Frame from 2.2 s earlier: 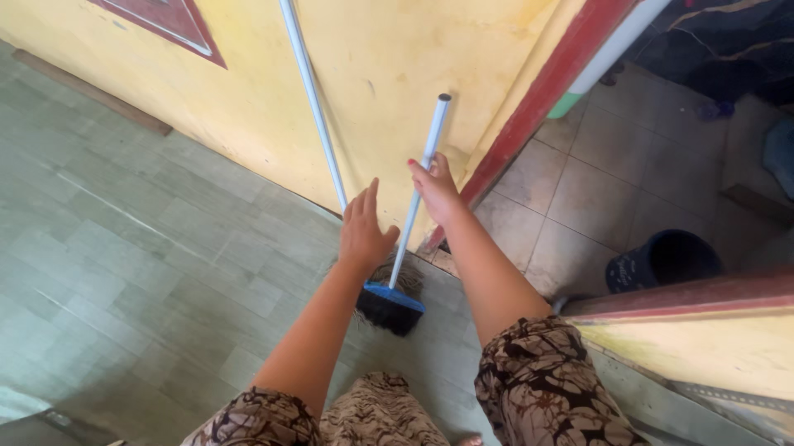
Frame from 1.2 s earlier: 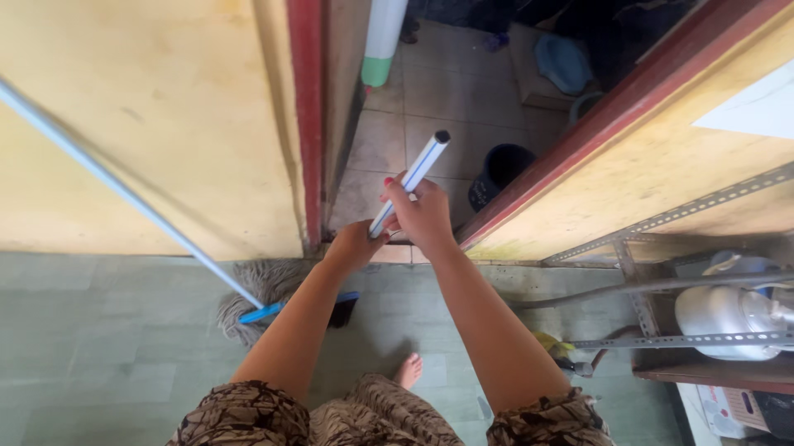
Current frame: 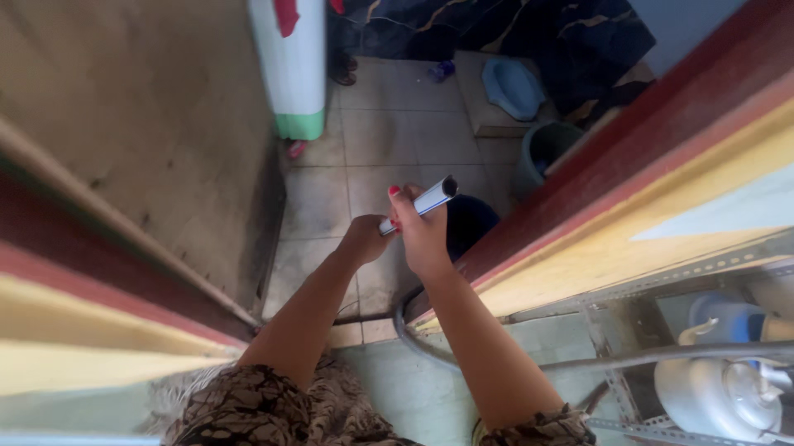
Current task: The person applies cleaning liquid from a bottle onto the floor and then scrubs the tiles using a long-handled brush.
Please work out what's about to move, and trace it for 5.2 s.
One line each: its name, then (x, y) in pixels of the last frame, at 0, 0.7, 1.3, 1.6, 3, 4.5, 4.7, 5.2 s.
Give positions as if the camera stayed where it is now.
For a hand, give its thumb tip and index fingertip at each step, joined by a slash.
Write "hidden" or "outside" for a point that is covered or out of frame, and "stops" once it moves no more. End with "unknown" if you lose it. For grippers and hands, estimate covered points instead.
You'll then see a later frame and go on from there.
blue broom with long white handle: (388, 227) (375, 121) (405, 43) (412, 15) outside outside outside outside
left hand: (399, 233)/(390, 231) (384, 143)/(379, 145) (409, 70)/(404, 75) (411, 52)/(412, 54) (434, 17)/(431, 19) outside/(441, 1) outside outside
right hand: (394, 192)/(403, 215) (388, 71)/(386, 91) outside/(422, 2) outside outside outside outside outside

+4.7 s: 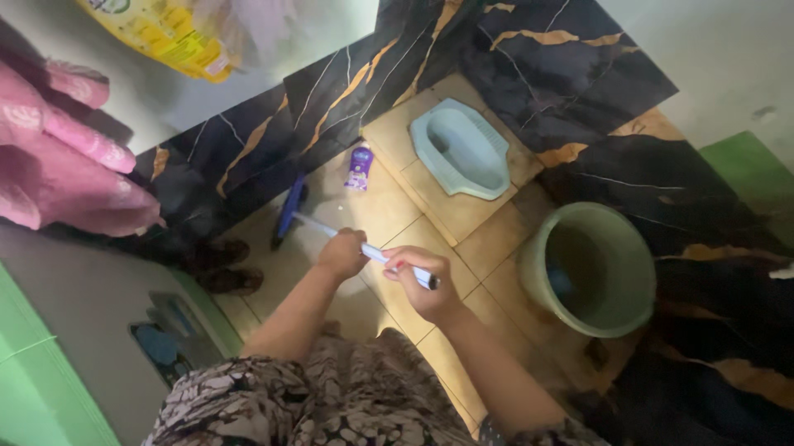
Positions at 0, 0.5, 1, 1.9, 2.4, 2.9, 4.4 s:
blue broom with long white handle: (370, 251) (393, 271) (378, 285) (375, 273) (376, 256) (407, 272) (381, 212)
left hand: (366, 255)/(361, 248) (396, 266)/(394, 257) (367, 282)/(369, 277) (373, 272)/(368, 267) (368, 251)/(365, 249) (397, 268)/(401, 262) (378, 221)/(372, 224)
right hand: (400, 264)/(390, 270) (407, 291)/(403, 290) (402, 306)/(397, 303) (394, 289)/(391, 289) (402, 276)/(397, 276) (430, 290)/(426, 289) (398, 194)/(397, 191)

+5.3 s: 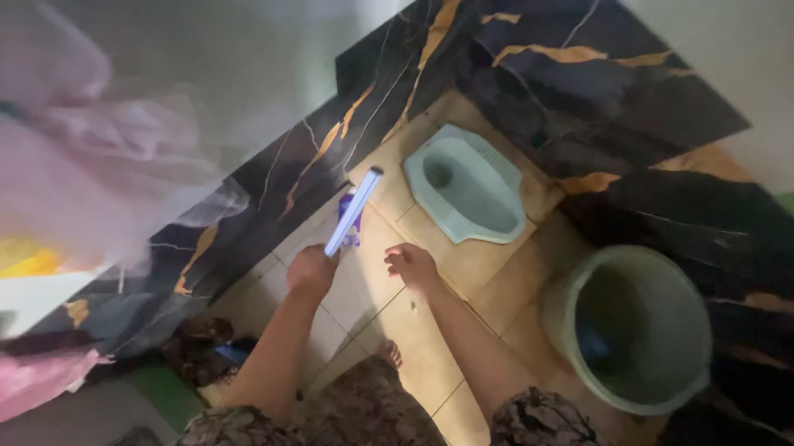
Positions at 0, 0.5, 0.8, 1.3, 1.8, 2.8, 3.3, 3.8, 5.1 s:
blue broom with long white handle: (334, 245) (353, 223) (358, 214) (353, 215) (353, 217) (277, 235) outside hidden hidden
purple bottle with white cap: (349, 216) (349, 216) (349, 216) (353, 209) (379, 231) (414, 99) hidden hidden hidden
left hand: (338, 253)/(328, 257) (349, 229)/(350, 224) (356, 220)/(358, 218) (351, 220)/(353, 217) (354, 227)/(348, 225) (313, 249)/(306, 264) outside unknown
right hand: (392, 257)/(387, 255) (369, 241)/(378, 241) (359, 241)/(377, 228) (351, 233)/(366, 229) (365, 252)/(381, 244) (360, 197)/(426, 107) unknown

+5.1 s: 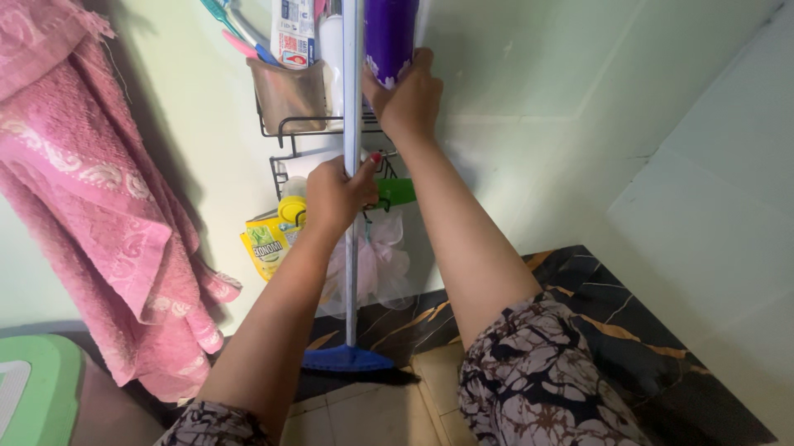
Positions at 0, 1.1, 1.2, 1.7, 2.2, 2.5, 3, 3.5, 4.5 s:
blue broom with long white handle: (352, 155) (346, 150) (345, 151) (351, 152) (354, 148) (362, 172) (446, 283) (477, 387) outside
purple bottle with white cap: (390, 37) (393, 50) (395, 47) (386, 54) (389, 56) (393, 63) hidden hidden hidden
left hand: (376, 160)/(368, 181) (368, 150)/(361, 145) (366, 149)/(361, 145) (371, 150)/(361, 144) (373, 145)/(353, 109) (380, 178)/(373, 155) (454, 302)/(448, 305) (459, 408)/(457, 404) outside
right hand: (366, 67)/(404, 57) (374, 55)/(402, 50) (379, 54)/(406, 50) (361, 66)/(402, 61) (369, 83)/(405, 60) (383, 91)/(420, 69) (505, 195)/(489, 192) (534, 357)/(525, 365) outside

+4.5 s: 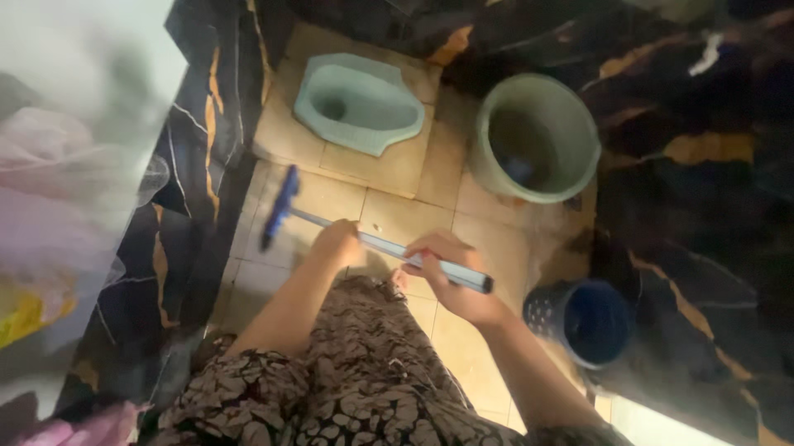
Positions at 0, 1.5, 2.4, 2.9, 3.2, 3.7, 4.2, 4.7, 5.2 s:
blue broom with long white handle: (370, 240) (419, 279) (348, 253) (384, 273) (401, 276) (413, 286) (426, 286) (502, 284) (514, 272)
left hand: (354, 243)/(356, 237) (394, 270)/(396, 269) (331, 251)/(336, 247) (383, 274)/(385, 270) (396, 274)/(396, 271) (408, 281)/(405, 282) (410, 279)/(405, 280) (479, 281)/(473, 279) (491, 268)/(483, 265)
right hand: (423, 258)/(411, 259) (485, 318)/(472, 314) (386, 282)/(378, 281) (396, 302)/(391, 298) (430, 320)/(422, 315) (434, 328)/(428, 323) (477, 331)/(469, 323) (563, 342)/(552, 330) (568, 324)/(562, 312)

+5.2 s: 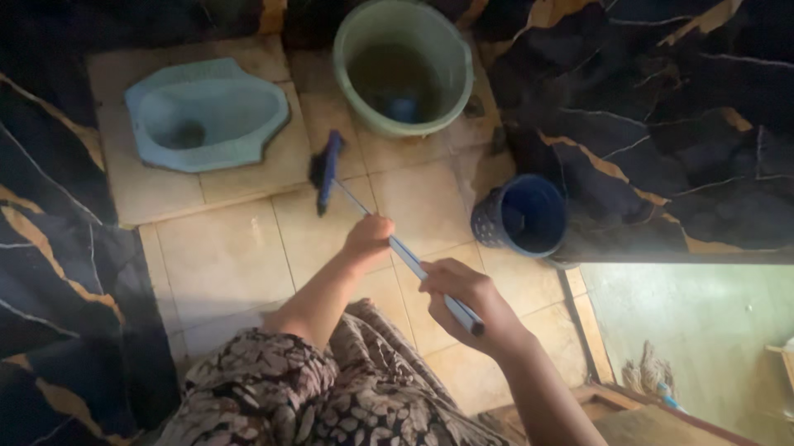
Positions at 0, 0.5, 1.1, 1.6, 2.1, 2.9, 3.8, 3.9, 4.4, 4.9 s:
blue broom with long white handle: (398, 247) (410, 245) (453, 263) (485, 238) (437, 213) (442, 283) (422, 300) (417, 294) (409, 407) (364, 396)
left hand: (393, 239)/(385, 239) (394, 237)/(389, 237) (427, 257)/(424, 259) (457, 238)/(456, 237) (422, 220)/(424, 217) (419, 287)/(420, 288) (405, 284)/(402, 286) (397, 277)/(401, 274) (388, 393)/(385, 392) (352, 369)/(353, 368)
right hand: (437, 299)/(425, 292) (470, 290)/(459, 287) (520, 294)/(509, 287) (543, 285)/(538, 269) (468, 231)/(462, 219) (465, 308)/(464, 295) (442, 354)/(444, 342) (435, 356)/(437, 342) outside/(430, 439) outside

